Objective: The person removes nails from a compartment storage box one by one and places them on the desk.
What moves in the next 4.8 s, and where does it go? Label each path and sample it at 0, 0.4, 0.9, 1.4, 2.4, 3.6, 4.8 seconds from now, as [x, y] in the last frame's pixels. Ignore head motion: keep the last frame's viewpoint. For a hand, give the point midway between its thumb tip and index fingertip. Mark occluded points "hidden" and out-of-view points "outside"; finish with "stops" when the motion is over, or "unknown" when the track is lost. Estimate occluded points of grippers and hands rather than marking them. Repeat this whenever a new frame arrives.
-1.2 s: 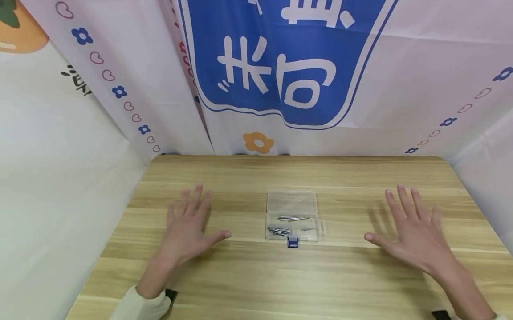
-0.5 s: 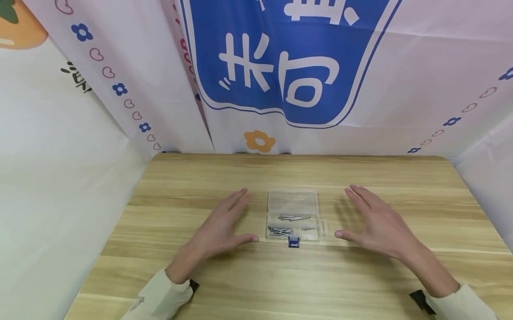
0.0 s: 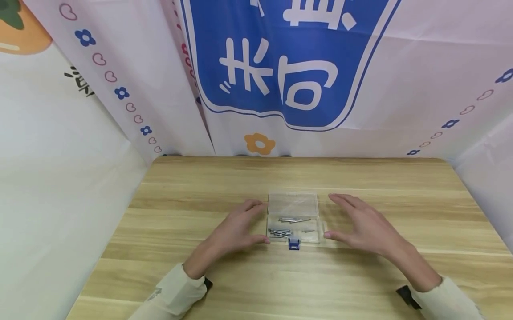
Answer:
right hand: [319, 213] [310, 211] [300, 214] [299, 220] [296, 222] stops

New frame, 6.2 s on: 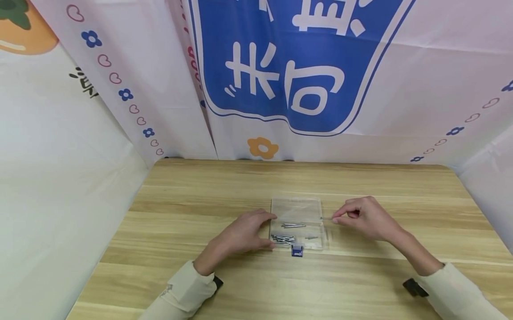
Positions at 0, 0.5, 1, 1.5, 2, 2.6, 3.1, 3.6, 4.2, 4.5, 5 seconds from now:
silver metal nail: [327, 218] [340, 219] [352, 222] [355, 223] [354, 227] [356, 233] [357, 234] hidden hidden hidden hidden
right hand: [326, 221] [340, 223] [351, 225] [354, 227] [354, 229] [352, 228] [337, 219] [310, 214] [296, 224] [293, 225] [290, 227]

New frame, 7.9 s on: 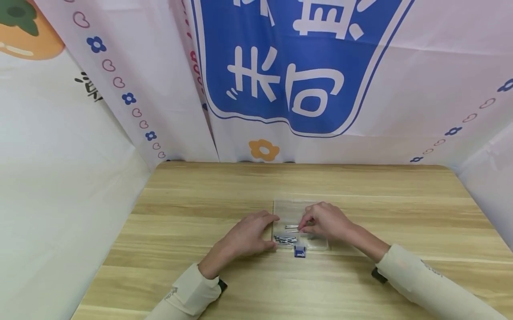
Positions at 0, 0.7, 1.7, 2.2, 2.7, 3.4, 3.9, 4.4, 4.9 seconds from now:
silver metal nail: [293, 227] [294, 226] [315, 220] [325, 219] [333, 220] [349, 220] [357, 222] [359, 226] [358, 228]
right hand: [293, 232] [294, 229] [316, 223] [325, 223] [335, 223] [349, 224] [357, 225] [359, 229] [358, 230]

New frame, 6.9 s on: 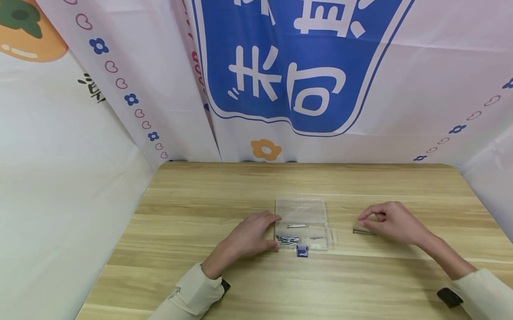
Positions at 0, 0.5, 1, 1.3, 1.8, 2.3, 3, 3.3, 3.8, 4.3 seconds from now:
right hand: [352, 223] [335, 223] [322, 224] [316, 224] [306, 225] [298, 226] [294, 228] stops

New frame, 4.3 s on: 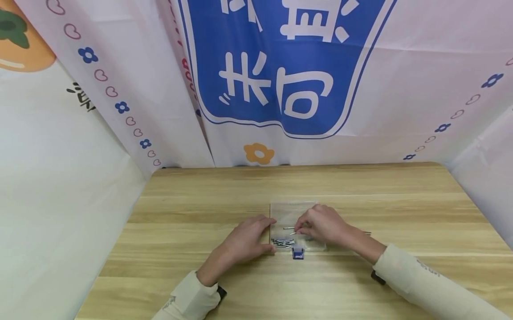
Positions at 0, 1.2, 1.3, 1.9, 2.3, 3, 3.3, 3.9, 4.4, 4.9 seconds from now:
silver metal nail: [290, 234] [315, 220] [319, 219] [337, 219] [344, 223] [357, 226] [357, 227] [356, 229] [355, 217] [360, 209]
right hand: [289, 232] [314, 221] [317, 220] [337, 221] [344, 224] [355, 227] [355, 228] [354, 230] [353, 226] [354, 222]

